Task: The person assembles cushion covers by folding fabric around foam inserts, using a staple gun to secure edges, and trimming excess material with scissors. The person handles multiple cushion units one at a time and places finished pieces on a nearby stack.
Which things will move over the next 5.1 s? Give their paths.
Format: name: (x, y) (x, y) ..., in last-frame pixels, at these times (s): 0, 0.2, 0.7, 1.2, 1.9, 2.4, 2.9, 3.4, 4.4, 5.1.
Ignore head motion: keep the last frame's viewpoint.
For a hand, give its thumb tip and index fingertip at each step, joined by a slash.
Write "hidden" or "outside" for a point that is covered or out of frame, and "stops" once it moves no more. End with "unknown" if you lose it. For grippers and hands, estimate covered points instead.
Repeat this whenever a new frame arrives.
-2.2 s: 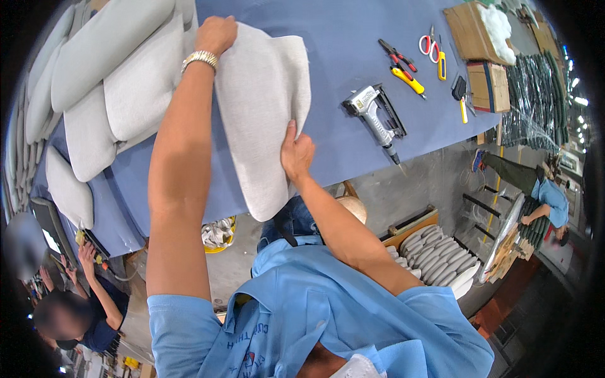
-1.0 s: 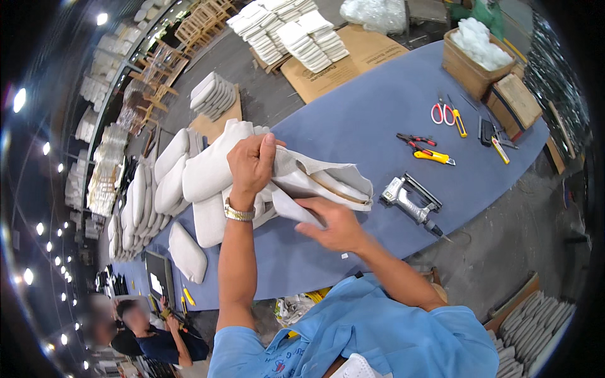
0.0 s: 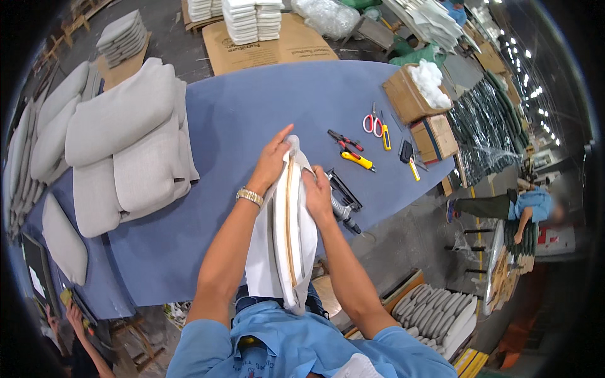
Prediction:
grey fabric-covered cushion panel: (286, 225) (292, 216) (277, 208) (287, 205) (289, 200) (304, 194) (292, 192) (270, 187) (280, 182) (280, 172)
silver pneumatic staple gun: (342, 198) (342, 198) (342, 198) (342, 198) (342, 198) (342, 198) (342, 198) (342, 198) (307, 150) (314, 160)
left hand: (287, 142)/(292, 127) (282, 159)/(287, 133) (268, 151)/(271, 133) (270, 140)/(265, 136) (279, 139)/(275, 132) (287, 137)/(291, 134) (283, 149)/(289, 147) (254, 159)/(261, 158) (274, 156)/(273, 148) (282, 154)/(280, 145)
right hand: (306, 168)/(302, 177) (302, 137)/(306, 147) (275, 137)/(275, 141) (285, 145)/(285, 131) (282, 146)/(286, 150) (293, 136)/(292, 145) (285, 166)/(299, 176) (309, 184)/(310, 178) (306, 160)/(295, 135) (312, 165)/(298, 132)

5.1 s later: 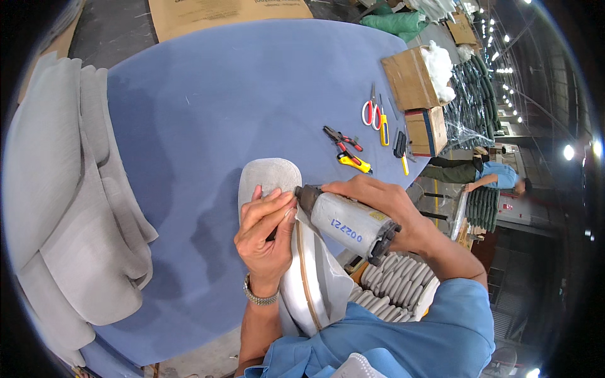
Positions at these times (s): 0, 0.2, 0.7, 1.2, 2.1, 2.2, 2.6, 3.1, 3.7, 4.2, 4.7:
grey fabric-covered cushion panel: (301, 248) (304, 242) (288, 247) (296, 239) (260, 248) (263, 243) (322, 264) (294, 323) (271, 311) (284, 298) (290, 296)
silver pneumatic staple gun: (348, 225) (349, 202) (344, 202) (355, 198) (332, 210) stops
left hand: (294, 210)/(293, 199) (300, 202)/(300, 191) (289, 134)/(296, 163) (288, 142)/(294, 164) (249, 104)/(251, 129) (264, 89)/(261, 117) (372, 95)/(346, 108) (392, 202)/(346, 187) (301, 286)/(304, 258) (307, 265)/(299, 239) (312, 260)/(314, 219)
right hand: (352, 243)/(329, 187) (354, 219)/(327, 172) (344, 224)/(322, 177) (351, 215)/(325, 168) (302, 216)/(307, 188) (310, 223)/(306, 180) (370, 188)/(346, 185) (374, 277)/(349, 285) (304, 235)/(295, 234) (311, 214)/(297, 221) (327, 250)/(328, 243)

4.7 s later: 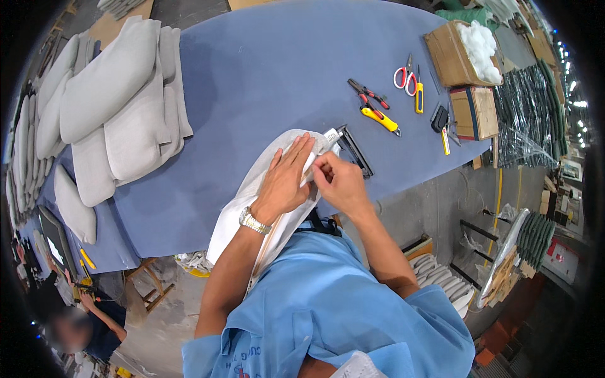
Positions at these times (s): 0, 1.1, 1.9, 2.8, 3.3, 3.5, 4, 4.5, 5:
grey fabric-covered cushion panel: (270, 203) (269, 200) (261, 200) (268, 201) (268, 197) (270, 194) (264, 188) (266, 179) (265, 178)
silver pneumatic staple gun: (348, 149) (348, 149) (348, 149) (348, 149) (348, 149) (337, 154) (345, 180) (336, 180) (335, 170)
left hand: (305, 182)/(310, 139) (297, 178)/(309, 147) (321, 109)/(323, 108) (303, 153)/(299, 126) (298, 167)/(286, 131) (301, 162)/(291, 125) (298, 167)/(291, 129) (293, 175)/(293, 131) (298, 168)/(296, 130)
right hand: (315, 168)/(319, 164) (312, 148)/(309, 168) (298, 149)/(294, 167) (307, 150)/(296, 168) (324, 158)/(338, 145) (322, 164)/(334, 134) (333, 193)/(337, 154) (330, 197)/(325, 154) (328, 186)/(320, 147)

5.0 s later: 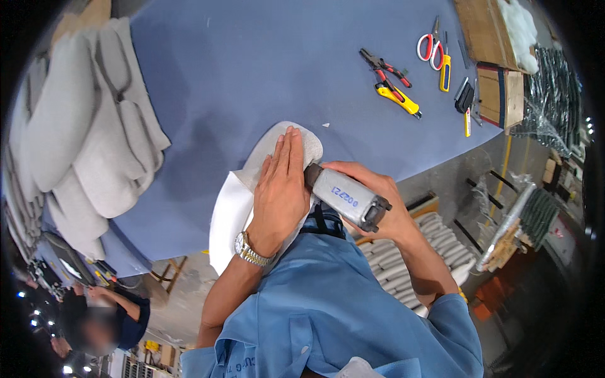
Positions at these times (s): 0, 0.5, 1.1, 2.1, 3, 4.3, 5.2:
grey fabric-covered cushion panel: (263, 198) (260, 204) (247, 205) (265, 146) (228, 137) (178, 181) (194, 225)
silver pneumatic staple gun: (347, 196) (345, 195) (353, 179) hidden hidden hidden hidden
left hand: (301, 177)/(294, 131) (288, 176)/(293, 128) (306, 168)/(298, 132) (188, 254)/(186, 236) (104, 355)/(103, 353) (102, 316)/(104, 318) (145, 252)/(144, 240)
right hand: (339, 218)/(328, 164) (335, 210)/(334, 161) (342, 200)/(335, 154) (307, 69)/(306, 59) (307, 55)/outside (73, 234)/(47, 165) (161, 307)/(140, 263)

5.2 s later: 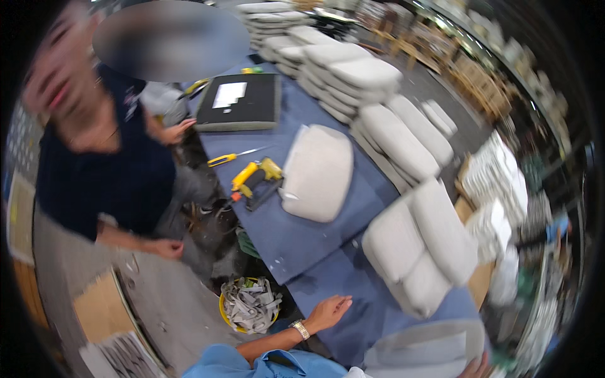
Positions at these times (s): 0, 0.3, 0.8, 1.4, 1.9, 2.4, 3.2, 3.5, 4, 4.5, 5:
grey fabric-covered cushion panel: (425, 352) (421, 359) (396, 335) (405, 343) (427, 369) (399, 372) (369, 330) (426, 349) (407, 370) (402, 363) (417, 371)
left hand: (351, 305)/(352, 298) (354, 332)/(347, 327) (362, 338)/(360, 335) (368, 351)/(356, 345) (434, 361)/(438, 345) (423, 342)/(423, 322) (369, 351)/(372, 335) (428, 363)/(429, 335) (427, 366)/(423, 359) (419, 363)/(414, 358) (444, 339)/(444, 328)
right hand: (479, 356)/(487, 350) (457, 372)/(462, 368) unknown

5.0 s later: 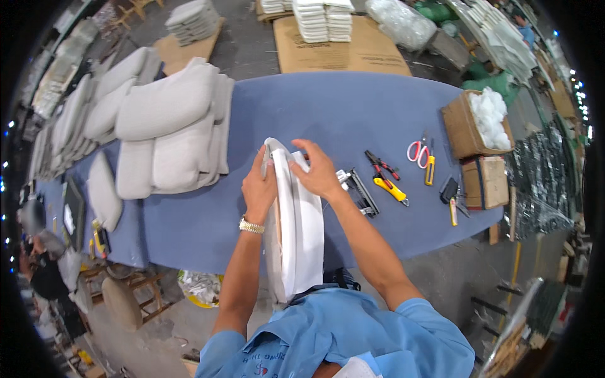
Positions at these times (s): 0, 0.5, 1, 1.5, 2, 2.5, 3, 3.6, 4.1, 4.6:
grey fabric-covered cushion panel: (291, 222) (309, 227) (315, 186) (331, 215) (258, 204) (246, 238) (253, 231) (278, 250) (268, 239) (271, 236)
red and white scissors: (419, 150) (419, 150) (419, 150) (419, 150) (419, 150) (419, 150) (378, 173) (313, 248) (301, 249) (297, 242)
left hand: (273, 161)/(264, 150) (290, 154)/(298, 144) (299, 206)/(305, 173) (300, 200)/(279, 153) (181, 232)/(161, 211) (212, 274)/(182, 241) (220, 260)/(200, 225) (243, 265)/(234, 255) (229, 242)/(220, 243) (235, 238)/(224, 240)
right hand: (292, 162)/(297, 142) (305, 170)/(315, 150) (323, 175)/(324, 146) (334, 208)/(332, 177) (390, 175)/(390, 169) (417, 155)/(422, 146) (365, 188)/(361, 160) (312, 276)/(301, 244) (308, 270)/(296, 241) (306, 266)/(296, 235)

